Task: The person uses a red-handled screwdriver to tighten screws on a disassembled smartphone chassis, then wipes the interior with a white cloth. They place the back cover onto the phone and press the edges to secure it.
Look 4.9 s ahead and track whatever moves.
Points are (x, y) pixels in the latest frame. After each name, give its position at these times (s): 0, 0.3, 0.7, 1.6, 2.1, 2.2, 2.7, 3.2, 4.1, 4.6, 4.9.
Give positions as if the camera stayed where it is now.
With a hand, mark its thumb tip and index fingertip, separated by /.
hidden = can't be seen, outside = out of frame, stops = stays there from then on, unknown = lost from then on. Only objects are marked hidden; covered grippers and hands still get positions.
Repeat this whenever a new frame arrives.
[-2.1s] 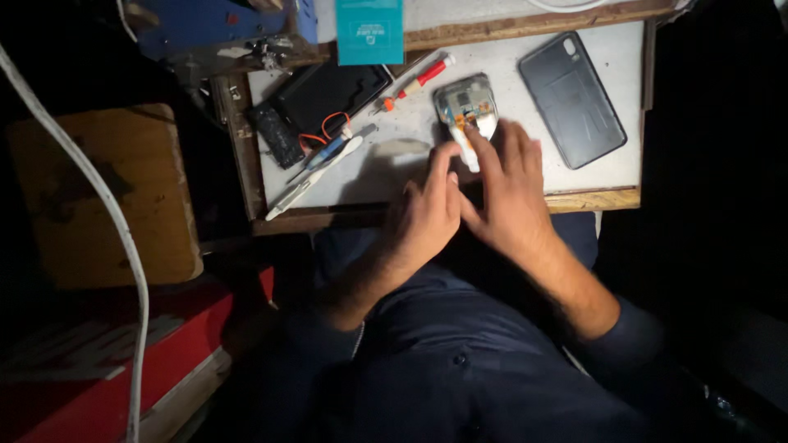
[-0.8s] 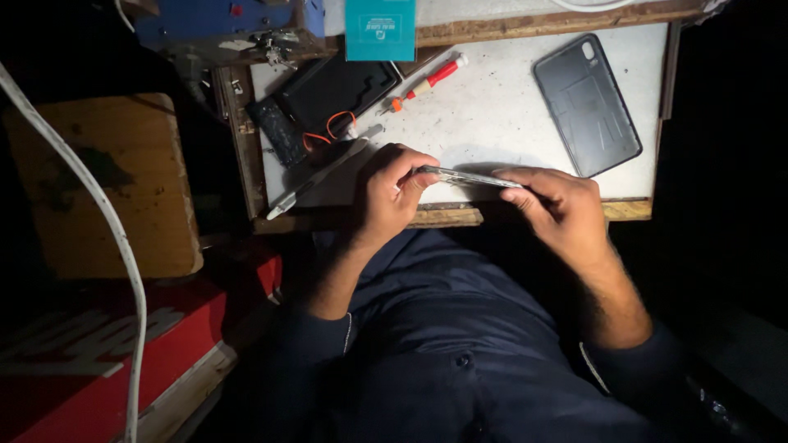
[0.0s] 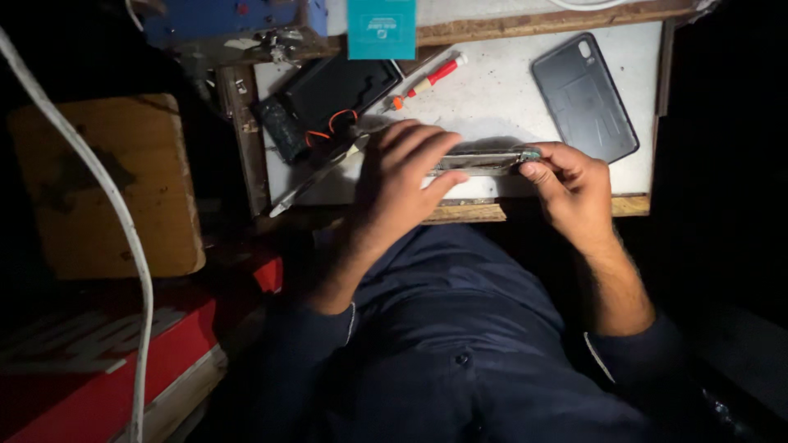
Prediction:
open smartphone chassis: (470, 159) (471, 161) (494, 171) (515, 144) (506, 131) (509, 128) (517, 129) (511, 129) (509, 120) stops
white toothbrush: (318, 177) (318, 177) (318, 177) (337, 162) (474, 174) (462, 161) (466, 138) (487, 138) (491, 141) (489, 133) (487, 133)
left hand: (459, 179)/(451, 142) (467, 173)/(453, 154) (482, 176)/(473, 154) (343, 173)/(335, 160) (448, 182)/(486, 150) (446, 182)/(479, 138) (451, 175)/(476, 123) (472, 172)/(498, 121) (472, 165)/(510, 126) (476, 160)/(508, 120) (472, 163)/(506, 118)
right hand: (525, 167)/(525, 154) (522, 166)/(523, 150) (507, 177)/(509, 158) (526, 148)/(522, 133) (521, 143)/(519, 124) (526, 138)/(522, 121) (525, 135)/(527, 117) (523, 137)/(526, 120) (525, 131)/(525, 111) (527, 131)/(527, 106) (528, 136)/(526, 113)

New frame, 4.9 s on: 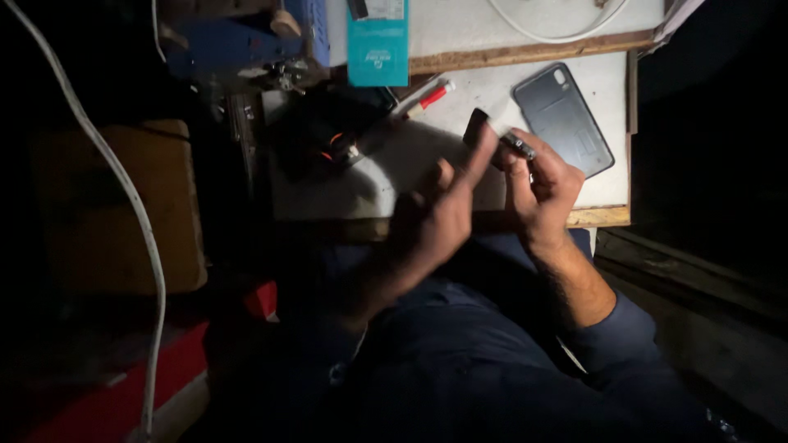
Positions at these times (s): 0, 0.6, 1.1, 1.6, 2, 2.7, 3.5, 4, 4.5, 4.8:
open smartphone chassis: (500, 139) (506, 139) (499, 149) (454, 170) (456, 177) (473, 158) (490, 144) (461, 151) (481, 146) (482, 149)
white toothbrush: (477, 150) (445, 132) (380, 155) (369, 171) (382, 172) (444, 178) (365, 136) (424, 123) (427, 160) (452, 155)
left hand: (464, 180)/(494, 138) (438, 176)/(459, 131) (403, 186)/(389, 160) (391, 182)/(380, 166) (397, 173)/(392, 153) (438, 206)/(458, 171) (388, 159)/(382, 139) (446, 142)/(443, 120) (418, 185)/(435, 134) (430, 176)/(443, 143)
right hand: (515, 155)/(513, 134) (526, 153)/(524, 135) (557, 154)/(534, 147) (485, 185)/(490, 167) (484, 192)/(480, 170) (498, 181)/(493, 159) (519, 170)/(522, 153) (474, 179)/(470, 149) (479, 162)/(479, 152) (474, 162)/(479, 155)

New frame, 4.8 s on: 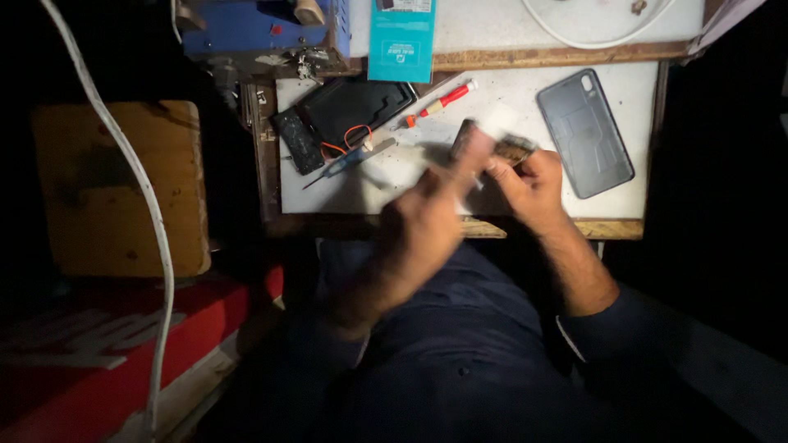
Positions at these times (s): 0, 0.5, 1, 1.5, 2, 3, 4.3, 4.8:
open smartphone chassis: (495, 150) (517, 160) (525, 150) (505, 142) (480, 145) (479, 163) stops
blue phone back cover with gray inside: (585, 133) (585, 133) (585, 133) (585, 133) (585, 133) (585, 133) (446, 147) (460, 148)
white toothbrush: (468, 158) (450, 143) (490, 228) (358, 159) (274, 154) (272, 165) stops
left hand: (442, 177)/(459, 143) (439, 163)/(466, 127) (470, 226)/(509, 217) (354, 178)/(363, 154) (275, 164)/(266, 139) (448, 204)/(466, 162) (446, 183)/(445, 174) (429, 160)/(423, 140)
right hand: (486, 163)/(491, 156) (510, 140)/(484, 106) (524, 143)/(496, 101) (508, 136)/(512, 95) (498, 168)/(504, 104) (580, 188)/(573, 161) (456, 207)/(491, 139) (533, 152)/(554, 108)

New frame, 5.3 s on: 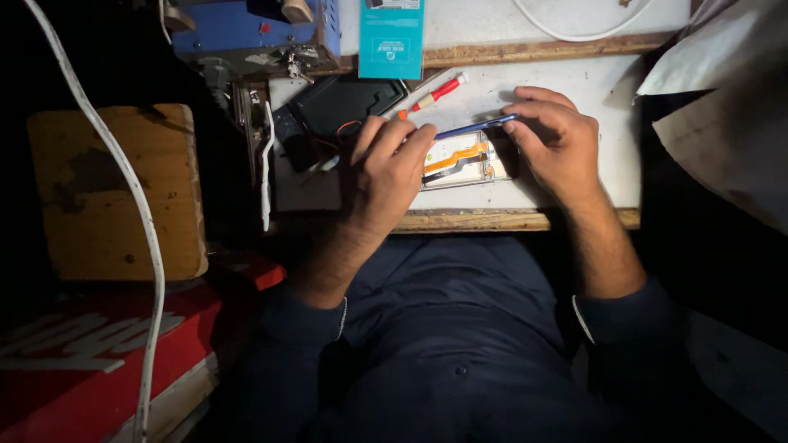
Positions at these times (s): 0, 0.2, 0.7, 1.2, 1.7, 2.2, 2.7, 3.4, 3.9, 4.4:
open smartphone chassis: (456, 160) (456, 160) (456, 160) (459, 157) (472, 144) (412, 158) (364, 165) (443, 110) (420, 119) (471, 112)
blue phone back cover with gray inside: (458, 129) (462, 130) (466, 123) (466, 122) (463, 113) (467, 127) (463, 128) (472, 126) (460, 127) (475, 138)
left hand: (426, 141)/(433, 126) (432, 139)/(439, 124) (440, 129)/(443, 110) (449, 198)/(453, 159) (441, 158)/(451, 130) (397, 180)/(394, 138) (323, 158)/(393, 141) (456, 159)/(409, 74) (386, 119)/(434, 94) (466, 154)/(463, 68)
right hand: (507, 123)/(509, 106) (510, 125)/(511, 106) (512, 121)/(512, 107) (517, 121)/(517, 106) (521, 114)/(514, 95) (521, 109)/(519, 85) (512, 118)/(519, 77) (510, 113)/(513, 76) stops

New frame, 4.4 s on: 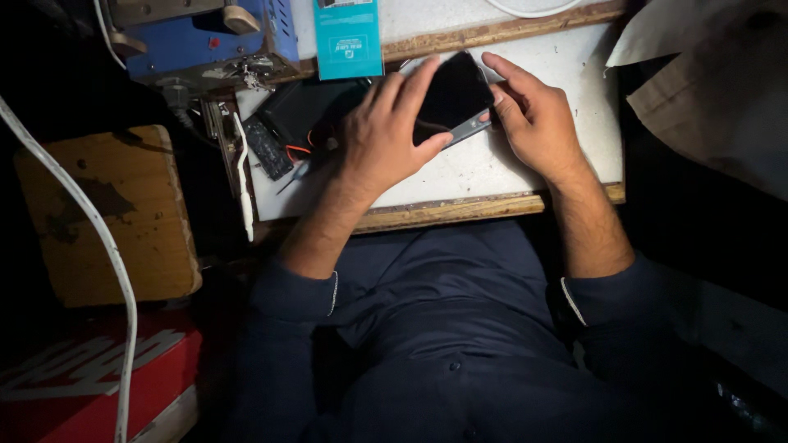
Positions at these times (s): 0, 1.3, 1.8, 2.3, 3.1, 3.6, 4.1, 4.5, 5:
open smartphone chassis: (443, 101) (456, 120) (459, 168) (460, 188) (439, 183) (439, 183) (439, 183) (439, 183) (440, 195)
blue phone back cover with gray inside: (456, 126) (461, 100) (449, 151) (461, 156) (464, 125) (465, 124) (459, 148) (456, 171) (455, 167)
left hand: (448, 143)/(433, 56) (453, 156)/(458, 82) (466, 185)/(476, 157) (460, 189)/(466, 172) (434, 206)/(437, 175) (419, 175)/(416, 153) (408, 177)/(396, 146) (417, 211)/(423, 161) (418, 202)/(418, 147)
right hand: (492, 95)/(487, 55) (496, 99)/(487, 65) (518, 96)/(486, 102) (487, 162)/(479, 141) (506, 129)/(497, 105) (508, 130)/(498, 110) (502, 157)/(485, 139) (502, 191)/(481, 165) (500, 200)/(492, 143)

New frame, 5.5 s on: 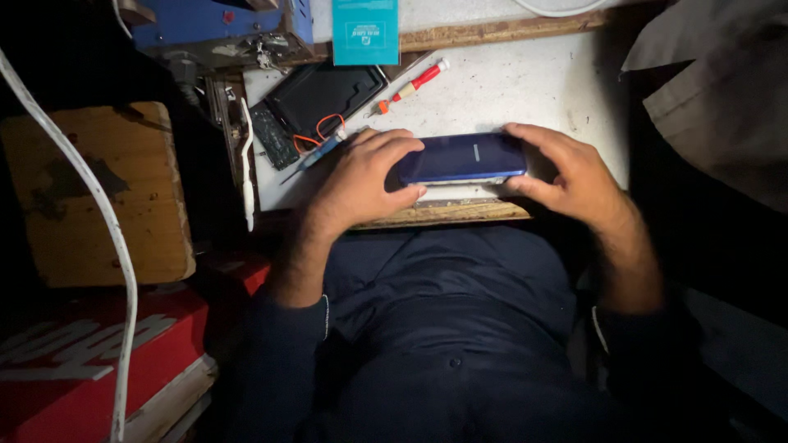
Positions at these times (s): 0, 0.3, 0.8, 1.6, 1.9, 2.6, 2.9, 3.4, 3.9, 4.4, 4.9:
open smartphone chassis: (458, 182) (458, 190) (456, 158) (455, 172) (452, 174) (448, 136) (449, 123) (448, 123) (439, 130) stops
blue phone back cover with gray inside: (461, 159) (460, 163) (461, 125) (458, 149) (454, 147) (458, 136) (458, 125) (460, 124) (452, 133) (451, 126) (447, 121)
left hand: (420, 194)/(419, 145) (419, 201)/(425, 147) (410, 150)/(417, 135) (423, 208)/(417, 156) (432, 204)/(423, 150) (420, 167)/(418, 143) (422, 157)/(410, 130) (421, 155)/(412, 138) (415, 157)/(418, 131) (455, 151)/(466, 102) (454, 158)/(464, 111)
right hand: (506, 189)/(508, 129) (503, 202)/(493, 141) (505, 175)/(519, 130) (475, 182)/(508, 158) (481, 175)/(508, 128) (502, 129)/(512, 95) (503, 125)/(519, 83) (509, 123)/(523, 79) (497, 114)/(512, 101) (481, 129)/(508, 105) (478, 131)/(503, 103)

